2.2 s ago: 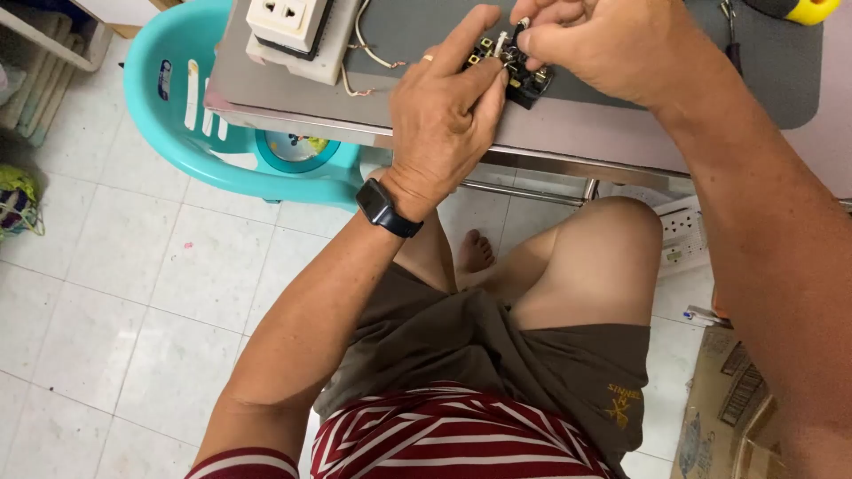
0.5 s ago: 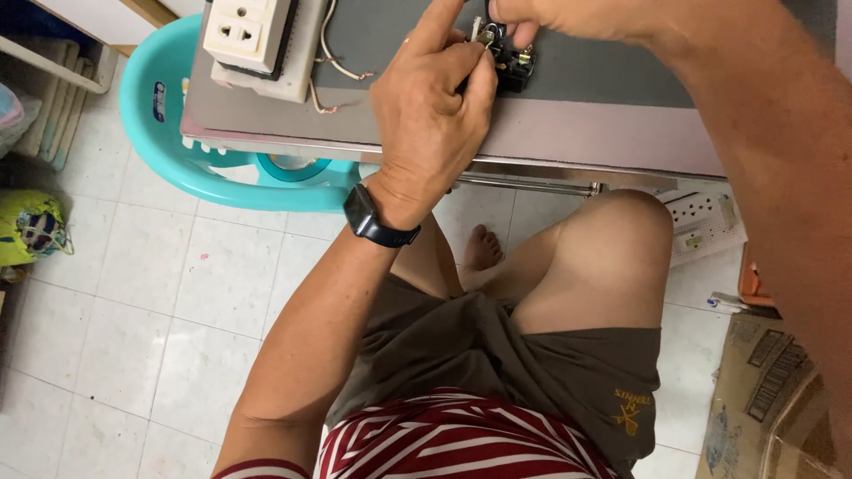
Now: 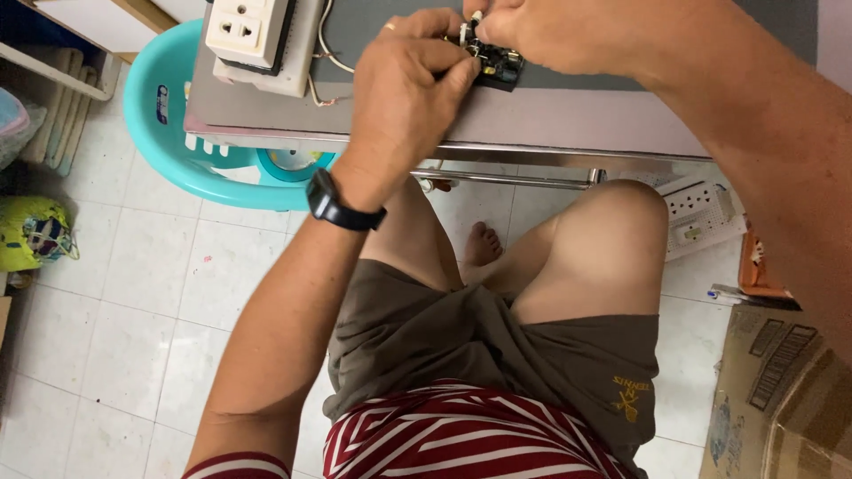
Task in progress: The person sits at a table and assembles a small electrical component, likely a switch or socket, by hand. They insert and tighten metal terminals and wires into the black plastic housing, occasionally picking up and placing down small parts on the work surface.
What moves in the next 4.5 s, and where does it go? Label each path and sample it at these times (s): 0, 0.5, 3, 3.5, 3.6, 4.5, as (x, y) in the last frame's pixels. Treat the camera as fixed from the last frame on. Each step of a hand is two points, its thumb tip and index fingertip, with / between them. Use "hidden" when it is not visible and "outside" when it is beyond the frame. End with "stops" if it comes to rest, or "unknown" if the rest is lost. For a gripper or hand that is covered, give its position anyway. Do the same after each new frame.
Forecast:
left hand: (466, 62)/(454, 86) (475, 77)/(494, 40) (487, 74)/(461, 61) (476, 66)/(484, 72) (475, 69)/(483, 75) (493, 59)/(494, 22)

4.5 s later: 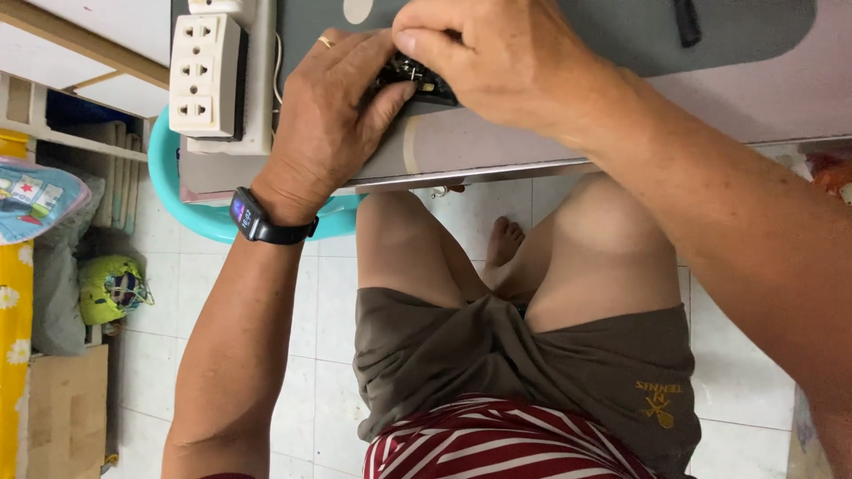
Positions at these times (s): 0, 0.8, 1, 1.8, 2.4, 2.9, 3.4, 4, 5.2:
black switch mechanism with white-tipped lever: (421, 80) (416, 83) (418, 82) (403, 80) (416, 86) (420, 95) (442, 68) outside (354, 135)
U-shaped metal pin: hidden hidden hidden hidden hidden hidden hidden (429, 73) (440, 89)
left hand: (414, 76)/(407, 39) (421, 83)/(414, 38) (426, 66)/(417, 64) (384, 54)/(405, 67) (397, 58)/(372, 94) (403, 60)/(363, 94) (412, 81)/(386, 96) (388, 49)/(399, 8) (327, 130)/(344, 148)
right hand: (406, 31)/(434, 67) (407, 50)/(401, 65) (408, 50)/(405, 67) (427, 51)/(419, 66) (469, 57)/(449, 64) (451, 70)/(450, 94) (522, 55)/(509, 46) (598, 27)/(585, 23) (455, 70)/(440, 68)

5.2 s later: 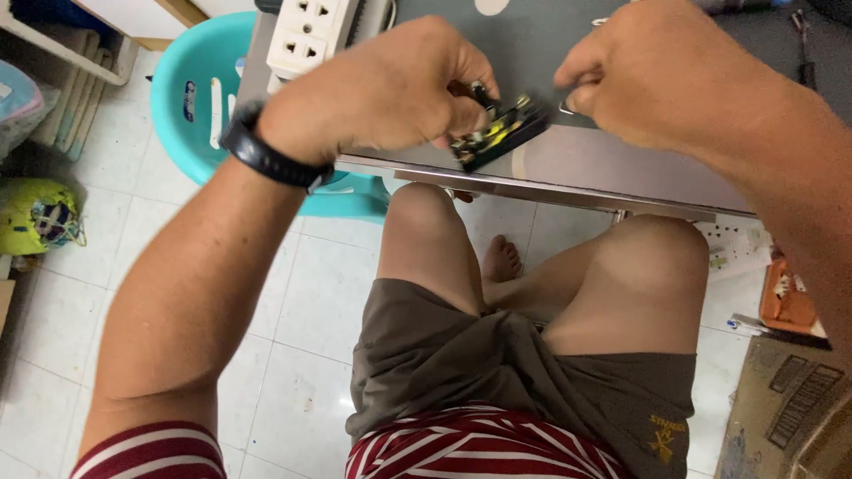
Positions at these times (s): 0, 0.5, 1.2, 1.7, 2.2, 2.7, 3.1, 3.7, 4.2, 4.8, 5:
black switch mechanism with white-tipped lever: (499, 130) (504, 150) (499, 149) (521, 149) (519, 141) (522, 138) (518, 141) (518, 140) (520, 139) (535, 152) (540, 153)
U-shaped metal pin: (566, 106) (572, 106) (580, 104) (555, 130) (547, 125) (540, 119) (528, 125) (529, 124) (534, 129) (534, 158) (540, 160)
left hand: (474, 118)/(481, 140) (470, 142)/(447, 140) (511, 124)/(486, 146) (509, 125)/(459, 160) (506, 125)/(469, 153) (517, 120)/(506, 141) (514, 118)/(484, 152) (510, 118)/(469, 144) (508, 132)/(509, 146) (511, 144)/(494, 156) (508, 148)/(506, 161)
right hand: (585, 93)/(563, 87) (591, 99)/(600, 98) (608, 108)/(574, 90) (575, 127)/(548, 132) (610, 147)/(600, 153) (552, 118)/(544, 122) (550, 125)/(536, 137) (547, 127)/(546, 145) (555, 140)/(552, 159) (561, 163)/(552, 185) (563, 168)/(555, 186)

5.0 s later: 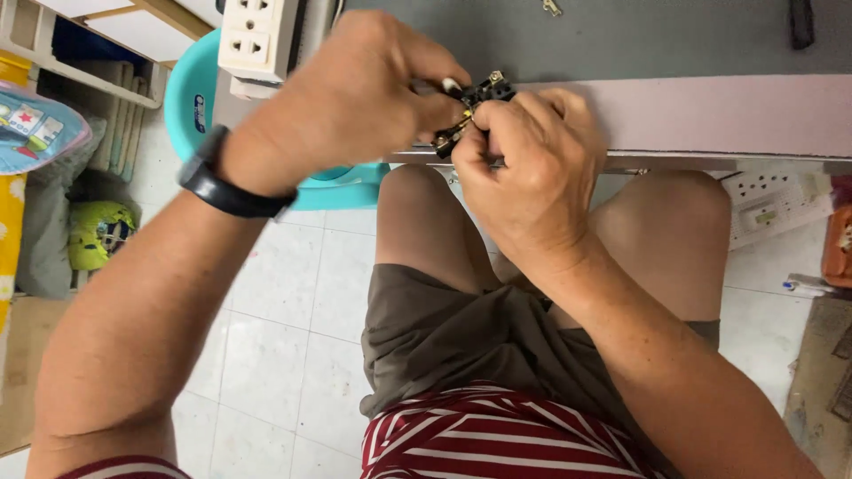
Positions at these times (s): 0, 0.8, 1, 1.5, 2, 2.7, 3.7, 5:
black switch mechanism with white-tipped lever: (470, 110) (460, 112) (458, 105) (464, 100) (348, 63) (41, 358) outside hidden
U-shaped metal pin: (469, 117) (475, 110) (481, 100) (489, 69) (436, 18) (34, 274) hidden hidden
left hand: (436, 109)/(434, 124) (456, 80)/(448, 94) (455, 69)/(444, 80) (453, 67)/(434, 95) (293, 60)/(322, 91) outside/(30, 309) unknown
right hand: (500, 123)/(490, 143) (499, 122)/(492, 144) (500, 113)/(483, 122) (501, 75)/(494, 72) (454, 33)/(448, 33) (68, 285)/(64, 294) unknown

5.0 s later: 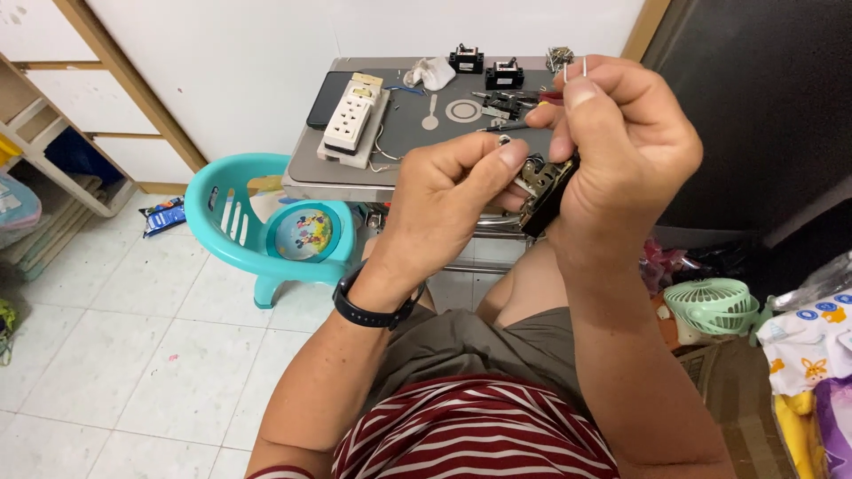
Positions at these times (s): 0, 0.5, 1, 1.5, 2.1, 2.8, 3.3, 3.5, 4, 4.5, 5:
black switch mechanism with white-tipped lever: (543, 186) (549, 185) (518, 163) (515, 161) (520, 163) (523, 162) (523, 161) (526, 158) (523, 163) (524, 159) (535, 157)
U-shaped metal pin: (575, 71) (561, 63) (527, 116) hidden hidden hidden hidden hidden hidden hidden (531, 133)
left hand: (516, 149)/(515, 188) (530, 169)/(520, 192) (501, 151)/(490, 176) (500, 142)/(489, 170) (510, 142)/(495, 167) (512, 141)/(492, 165) (512, 141)/(495, 164) (513, 136)/(499, 159) (508, 145)/(496, 163) (512, 137)/(497, 157) (520, 134)/(504, 161)
right hand: (579, 84)/(573, 87) (569, 79)/(556, 82) (531, 114)/(527, 126) (534, 140)/(552, 162) (540, 145)/(562, 156) (542, 139)/(562, 143) (530, 145)/(557, 144) (536, 131)/(570, 114) (521, 151)/(554, 140) (527, 136)/(542, 142) (545, 134)/(532, 128)

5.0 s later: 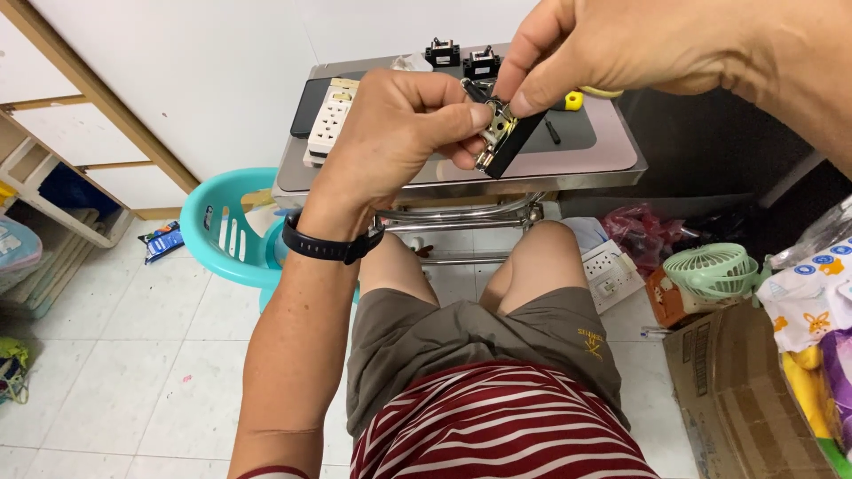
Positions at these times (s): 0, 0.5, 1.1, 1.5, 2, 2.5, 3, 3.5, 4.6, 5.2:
black switch mechanism with white-tipped lever: (507, 133) (509, 129) (555, 153) (546, 167) (527, 163) (508, 154) (503, 138) (492, 119) (478, 133) (466, 118)
U-shaped metal pin: (505, 112) (513, 129) (526, 154) (525, 163) (518, 150) (511, 138) (504, 126) (491, 109) hidden (462, 107)
left hand: (490, 112)/(477, 141) (489, 122)/(481, 131) (517, 160)/(521, 139) (519, 157)/(515, 153) (518, 142)/(485, 162) (503, 124)/(479, 154) (490, 121)/(471, 147) (475, 111)/(468, 131) (450, 122)/(451, 113) (446, 112)/(447, 100)
right hand: (518, 111)/(504, 106) (513, 128)/(499, 100) (537, 154)/(543, 124) (536, 162)/(545, 145) (529, 146)/(533, 141) (518, 113)/(511, 115) (527, 119)/(514, 122) (518, 94)/(518, 121) (516, 114)/(477, 93) (482, 90)/(484, 105)

